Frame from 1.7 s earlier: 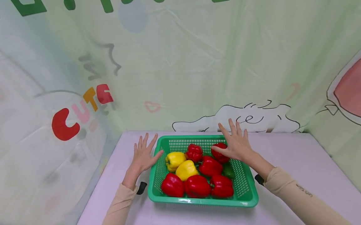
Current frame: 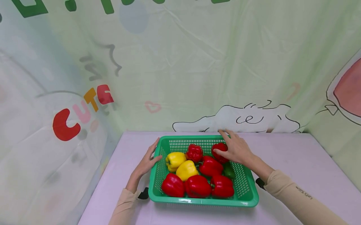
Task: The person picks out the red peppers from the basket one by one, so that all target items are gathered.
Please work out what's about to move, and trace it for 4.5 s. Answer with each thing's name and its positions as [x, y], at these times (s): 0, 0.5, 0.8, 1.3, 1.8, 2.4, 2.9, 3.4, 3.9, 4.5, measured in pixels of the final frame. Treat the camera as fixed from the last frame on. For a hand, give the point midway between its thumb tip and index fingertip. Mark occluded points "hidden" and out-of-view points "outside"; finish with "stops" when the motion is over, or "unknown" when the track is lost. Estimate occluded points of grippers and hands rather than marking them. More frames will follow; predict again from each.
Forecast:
right hand: [226, 140] [223, 143] [215, 146] [201, 150] [202, 149] [200, 150] [201, 150] [201, 156] [201, 157] [200, 154]

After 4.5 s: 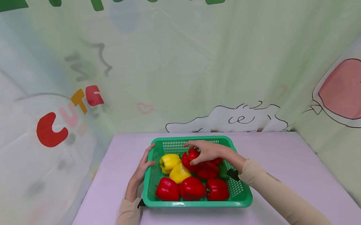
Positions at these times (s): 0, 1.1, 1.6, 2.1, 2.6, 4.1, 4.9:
red bell pepper: [191, 159] [215, 144] [232, 135] [241, 135] [247, 142] [251, 149] [251, 149]
right hand: [195, 155] [222, 138] [241, 129] [251, 129] [256, 137] [255, 137] [224, 140]

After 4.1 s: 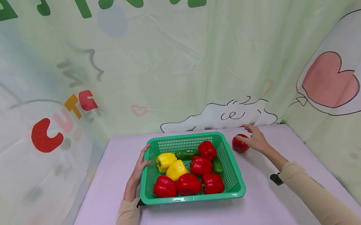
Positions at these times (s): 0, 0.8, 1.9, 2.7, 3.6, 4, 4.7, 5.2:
right hand: [247, 131] [217, 136] [214, 145] [213, 145] [214, 153] [213, 150] stops

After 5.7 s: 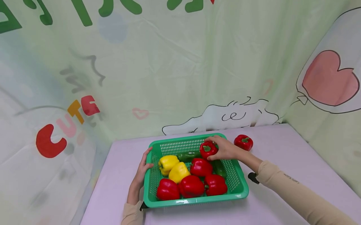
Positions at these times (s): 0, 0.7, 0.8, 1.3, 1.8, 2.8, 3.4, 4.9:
red bell pepper: [209, 149] [214, 144] [216, 143] [228, 137] [242, 136] [251, 150] [252, 155] [251, 159]
right hand: [214, 150] [220, 142] [221, 141] [236, 133] [250, 132] [258, 147] [259, 152] [259, 155]

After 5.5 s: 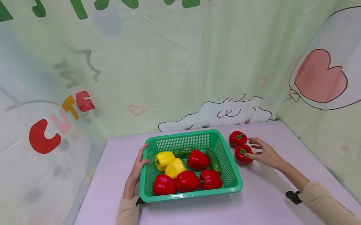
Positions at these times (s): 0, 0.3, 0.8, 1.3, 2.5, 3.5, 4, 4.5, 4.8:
red bell pepper: [198, 160] [198, 160] [198, 160] [198, 160] [199, 160] [199, 148] [203, 144] [214, 131] [220, 126]
right hand: [254, 146] [254, 138] [235, 132] [209, 142] [199, 157] [206, 146] [210, 144] [222, 130] [229, 124]

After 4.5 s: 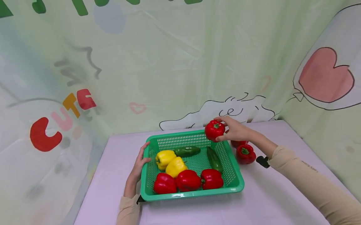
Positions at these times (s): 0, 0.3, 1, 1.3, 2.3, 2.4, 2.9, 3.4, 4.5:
red bell pepper: [215, 131] [222, 125] [241, 118] [239, 119] [237, 122] [236, 122] [233, 124] [230, 126] [227, 126]
right hand: [224, 129] [231, 124] [249, 117] [248, 117] [246, 121] [246, 121] [243, 123] [239, 125] [227, 123]

